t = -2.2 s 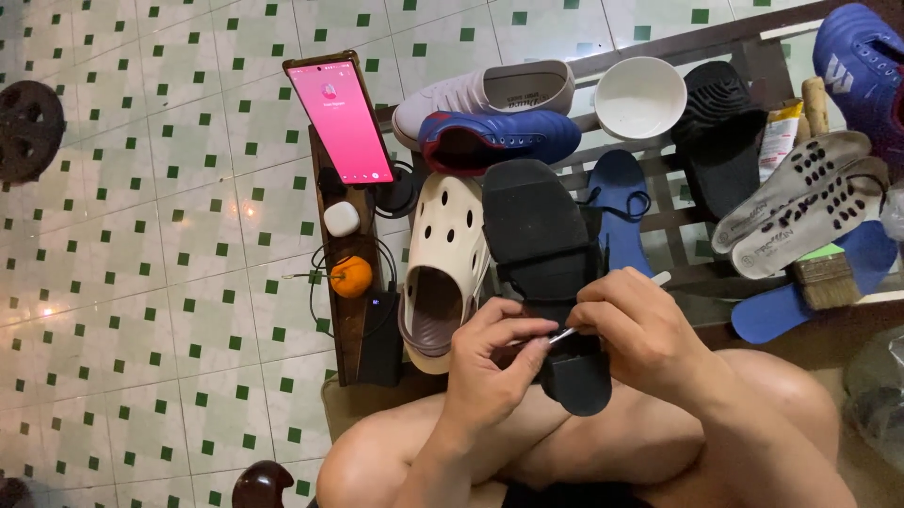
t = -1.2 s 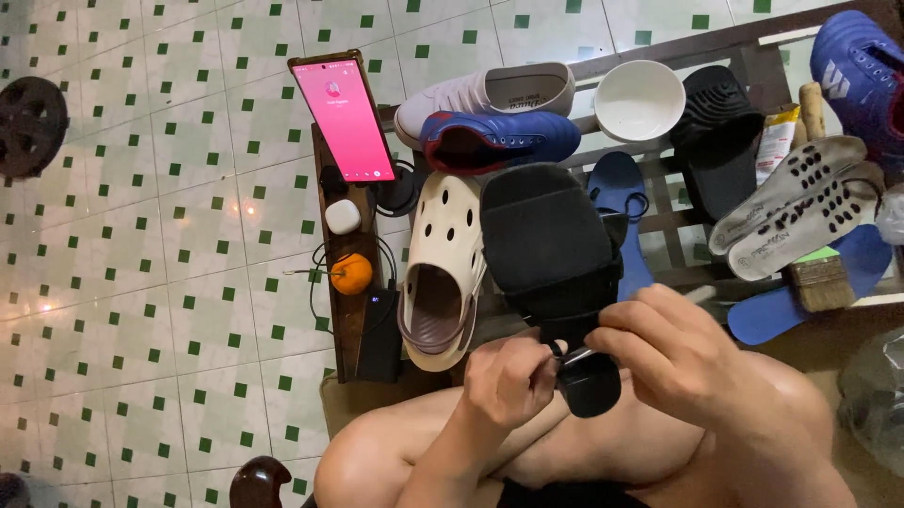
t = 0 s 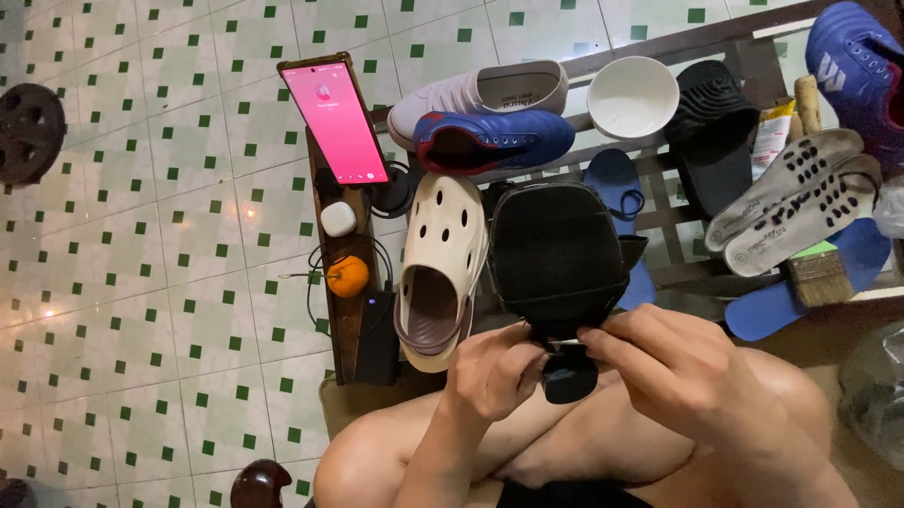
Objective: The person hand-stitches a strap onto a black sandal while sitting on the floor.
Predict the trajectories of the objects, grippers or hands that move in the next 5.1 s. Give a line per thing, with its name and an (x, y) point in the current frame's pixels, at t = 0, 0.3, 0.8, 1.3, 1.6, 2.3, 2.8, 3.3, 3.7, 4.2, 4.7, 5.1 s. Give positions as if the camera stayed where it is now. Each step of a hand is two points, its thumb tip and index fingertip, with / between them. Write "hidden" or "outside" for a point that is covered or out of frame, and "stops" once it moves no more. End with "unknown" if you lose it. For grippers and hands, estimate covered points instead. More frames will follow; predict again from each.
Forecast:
black sandal with lace: (559, 279) (566, 280) (574, 282) (544, 274) (545, 279) (532, 296) (526, 292) (527, 285) (536, 279) (542, 275) (534, 272) (522, 263)
metal tweezers: (572, 341) (576, 343) (574, 347) (559, 330) (557, 334) (545, 348) (563, 330) (585, 334) (602, 333) (617, 325) (626, 308) (619, 316)
left hand: (541, 341)/(533, 345) (544, 341)/(536, 343) (548, 344)/(539, 344) (539, 341)/(513, 331) (547, 360)/(515, 277) (517, 335)/(554, 294) (514, 334)/(542, 289) (535, 343)/(527, 279) (531, 329)/(521, 267) (542, 326)/(535, 259) (527, 316)/(526, 262) (525, 309)/(516, 253)
right hand: (619, 361)/(589, 335) (626, 364)/(591, 336) (626, 370)/(588, 338) (598, 335)/(576, 322) (584, 341)/(572, 325) (580, 341)/(559, 338) (592, 341)/(574, 323) (548, 351)/(562, 327) (562, 339)/(566, 345) (591, 342)/(583, 335) (596, 303)/(593, 288) (561, 337)/(563, 286)

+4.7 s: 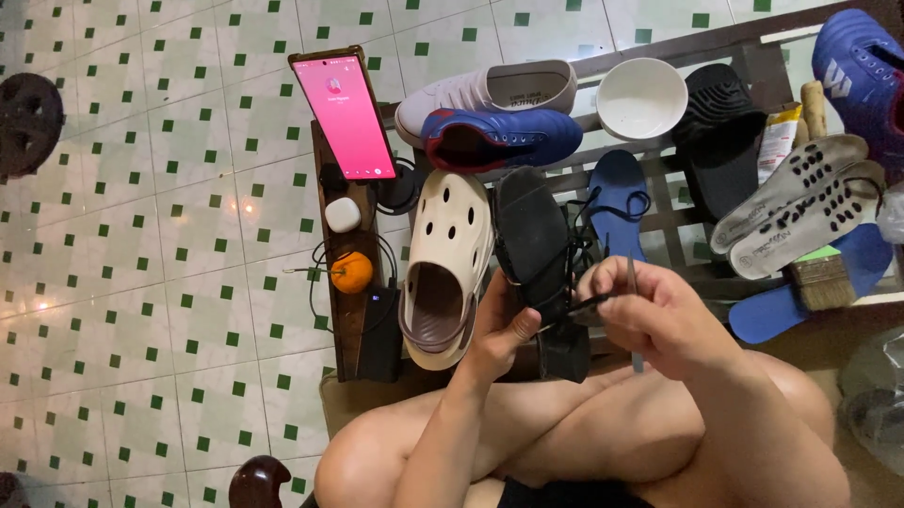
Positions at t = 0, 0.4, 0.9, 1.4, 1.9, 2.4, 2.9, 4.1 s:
black sandal with lace: (540, 271) (528, 262) (535, 267) (512, 268) (529, 252) (534, 251) (539, 243) (522, 257)
metal tweezers: (633, 308) (626, 315) (618, 325) (613, 312) (610, 301) (609, 302) (609, 292) (601, 307)
left hand: (532, 314)/(531, 261) (530, 307)/(522, 251) (538, 313)/(532, 255) (502, 308)/(537, 263) (511, 300)/(513, 292) (533, 324)/(512, 301) (519, 327)/(526, 345) (526, 333)/(515, 333)
right hand: (602, 302)/(600, 287) (566, 336)/(570, 285) (582, 299)/(584, 296) (604, 319)/(601, 313) (571, 300)/(574, 300) (572, 299)/(575, 294) (572, 288)/(569, 283) (567, 308)/(569, 305)

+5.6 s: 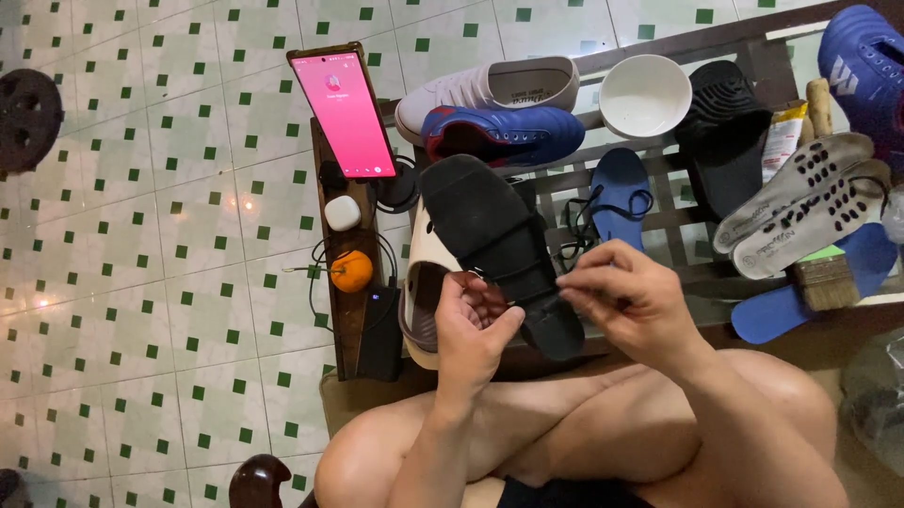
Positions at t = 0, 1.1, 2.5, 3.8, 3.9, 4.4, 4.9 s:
black sandal with lace: (500, 251) (550, 257) (568, 258) (551, 273) (561, 269) (568, 260) (556, 266)
metal tweezers: hidden (566, 335) (580, 353) (575, 374) (575, 375) (577, 381) (588, 334)
left hand: (523, 312)/(485, 288) (528, 322)/(499, 327) (540, 325)/(543, 308) (532, 341)/(531, 330) (534, 336)/(531, 329) (534, 321)/(532, 323) (529, 320)/(522, 326)
right hand: (567, 291)/(561, 286) (552, 304)/(553, 310) (562, 321)/(555, 318) (566, 344)/(555, 330) (562, 339)/(558, 329) (571, 347)/(558, 331) (632, 367)/(594, 312)

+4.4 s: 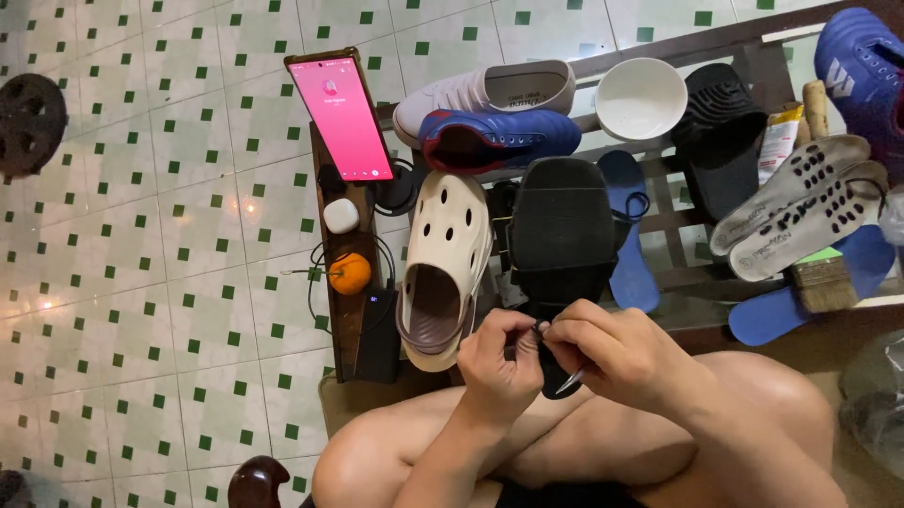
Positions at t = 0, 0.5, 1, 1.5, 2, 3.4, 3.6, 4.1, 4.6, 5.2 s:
black sandal with lace: (562, 261) (550, 267) (568, 268) (576, 265) (570, 261) (577, 283) (582, 283) (551, 276) (551, 274) (567, 272)
metal tweezers: (571, 381) (583, 334) (571, 324) (567, 324) (561, 318) (545, 325) (553, 313) (588, 300) (564, 342) (588, 325)
left hand: (529, 322)/(527, 324) (525, 321)/(517, 326) (526, 323)/(526, 322) (534, 323)/(532, 324) (541, 323)/(539, 320) (531, 358)/(561, 276) (535, 358)/(570, 278) (537, 348)/(546, 269) (559, 351)/(545, 284) (561, 350)/(552, 276)
right hand: (566, 348)/(552, 331) (628, 368)/(589, 312) (602, 344)/(586, 317) (605, 341)/(584, 317) (593, 337)/(575, 309) (568, 334)/(557, 316) (576, 330)/(565, 303) (616, 313)/(605, 294) (577, 308)/(550, 311) (569, 304)/(566, 304)

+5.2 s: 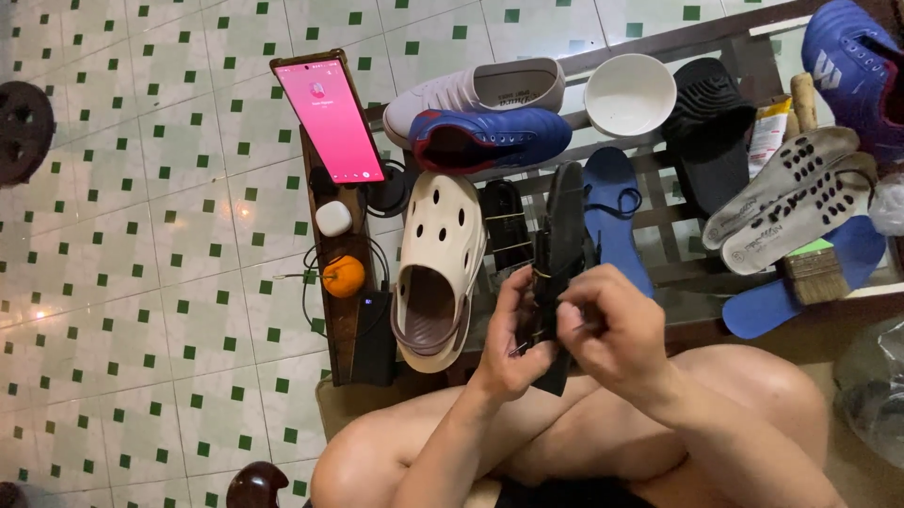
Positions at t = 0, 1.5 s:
black sandal with lace: (561, 271) (536, 261)
metal tweezers: (582, 325) (601, 461)
left hand: (556, 349)/(546, 275) (539, 330)/(529, 266)
right hand: (563, 304)/(560, 304) (554, 441)/(571, 444)

